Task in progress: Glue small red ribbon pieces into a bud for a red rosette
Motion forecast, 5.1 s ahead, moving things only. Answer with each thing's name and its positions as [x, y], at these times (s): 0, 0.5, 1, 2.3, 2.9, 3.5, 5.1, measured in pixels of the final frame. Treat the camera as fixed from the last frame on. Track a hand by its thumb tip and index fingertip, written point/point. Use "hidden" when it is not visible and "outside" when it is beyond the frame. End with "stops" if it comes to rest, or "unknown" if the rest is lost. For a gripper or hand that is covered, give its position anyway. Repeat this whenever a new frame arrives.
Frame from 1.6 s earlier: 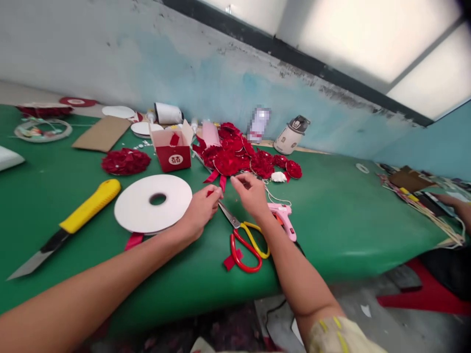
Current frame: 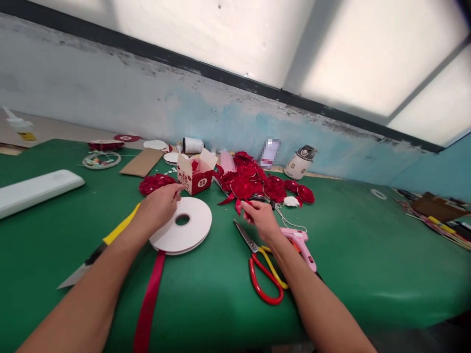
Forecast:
small red ribbon pieces: hidden hidden hidden [229, 211] [230, 210] [224, 206] [199, 194]
white spool of red ribbon: [181, 223] [190, 228] [214, 224] [213, 227] [213, 227] [213, 227] [227, 150]
left hand: [176, 190]/[182, 186] [180, 200]/[185, 196] [207, 195]/[209, 198] [236, 208]/[238, 213] [238, 210]/[237, 219] [232, 207]/[232, 208] [210, 191]/[207, 195]
right hand: [241, 201]/[239, 209] [235, 215]/[230, 222] [229, 236]/[220, 232] [239, 208]/[243, 212] [244, 201]/[241, 211] [239, 207]/[238, 206] [227, 142]/[228, 143]

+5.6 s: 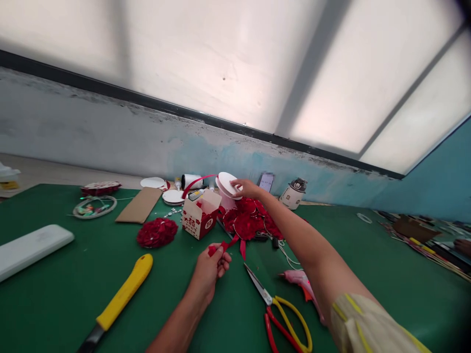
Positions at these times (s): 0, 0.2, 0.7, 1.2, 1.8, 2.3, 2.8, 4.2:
small red ribbon pieces: [217, 249] [218, 250] [224, 250] [231, 252] [235, 257] [234, 260] [242, 260] [245, 269]
white spool of red ribbon: [230, 185] [221, 186] stops
red and yellow scissors: [279, 314] [279, 314] [279, 314] [275, 310] [275, 294] [271, 299] [274, 301] [277, 324]
left hand: [228, 246]/[224, 249] [228, 246]/[225, 250] [235, 248]/[232, 255] [241, 252]/[241, 253] [246, 260]/[244, 259] [245, 258]/[244, 263] [254, 260]/[252, 265] [258, 267]/[255, 277]
right hand: [234, 197]/[228, 185] [222, 199]/[219, 192] [236, 189]/[230, 187] [286, 324]/[280, 305] [284, 314]/[279, 284] [280, 316]/[276, 284] [284, 318]/[279, 284] [268, 320]/[261, 324]

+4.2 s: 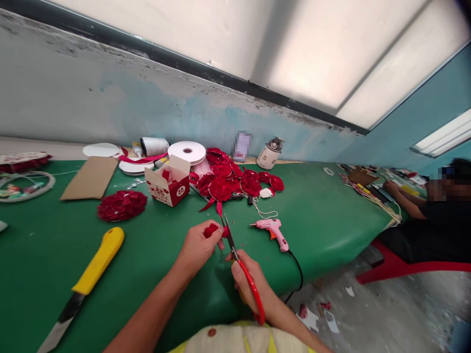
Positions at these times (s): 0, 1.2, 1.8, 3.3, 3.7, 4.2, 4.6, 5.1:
small red ribbon pieces: [215, 230] [213, 229] [221, 234] [227, 242] stops
red and yellow scissors: [241, 266] [263, 246] [300, 219] [305, 227] stops
pink glue gun: [272, 229] [272, 229] [272, 229] [260, 249] [263, 250] [259, 247] [251, 242] [249, 240]
left hand: [226, 227]/[225, 235] [224, 225]/[223, 232] [231, 233]/[229, 237] [226, 237]/[224, 243] [225, 238]/[224, 245] stops
right hand: [233, 265]/[229, 266] [256, 241]/[257, 235] [296, 225]/[297, 223] [260, 258]/[258, 265] [265, 262]/[260, 265] [264, 257]/[264, 269] [254, 250]/[256, 263] [252, 247]/[256, 262]

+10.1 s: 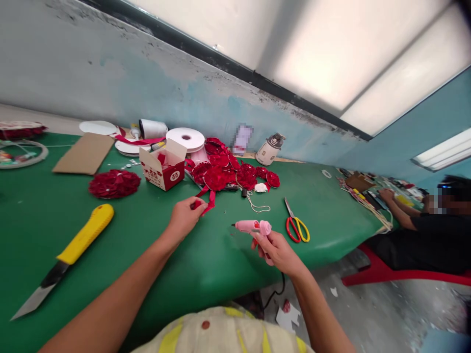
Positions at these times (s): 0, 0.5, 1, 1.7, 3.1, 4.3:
small red ribbon pieces: [202, 206] [201, 204] [207, 212] [213, 211] [215, 215] [217, 215]
pink glue gun: [255, 228] [255, 214] [260, 218] stops
left hand: [208, 206]/[206, 209] [209, 202]/[207, 204] [213, 208]/[212, 211] [218, 211]/[218, 217] [222, 214]/[224, 221] [222, 217]/[223, 222]
right hand: [255, 235]/[253, 247] [255, 221]/[253, 222] [265, 219]/[265, 214] [220, 218]/[219, 217] [221, 214]/[224, 215] [226, 209]/[223, 216]

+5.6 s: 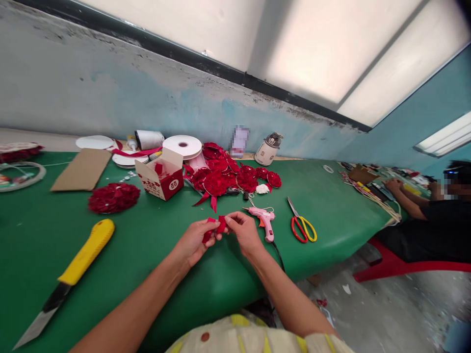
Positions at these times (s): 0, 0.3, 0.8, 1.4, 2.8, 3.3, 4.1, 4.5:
left hand: [222, 223]/[225, 226] [225, 228]/[225, 227] [225, 225]/[222, 226] [223, 224]/[221, 228] [220, 221]/[218, 230] [221, 220]/[221, 228] [223, 221]/[221, 235] [224, 222]/[217, 233]
right hand: [225, 218]/[226, 220] [226, 217]/[227, 219] [229, 216]/[229, 220] [228, 221]/[228, 224] [232, 228]/[223, 228] [231, 222]/[228, 222] [232, 225]/[229, 223] [230, 229]/[226, 227]

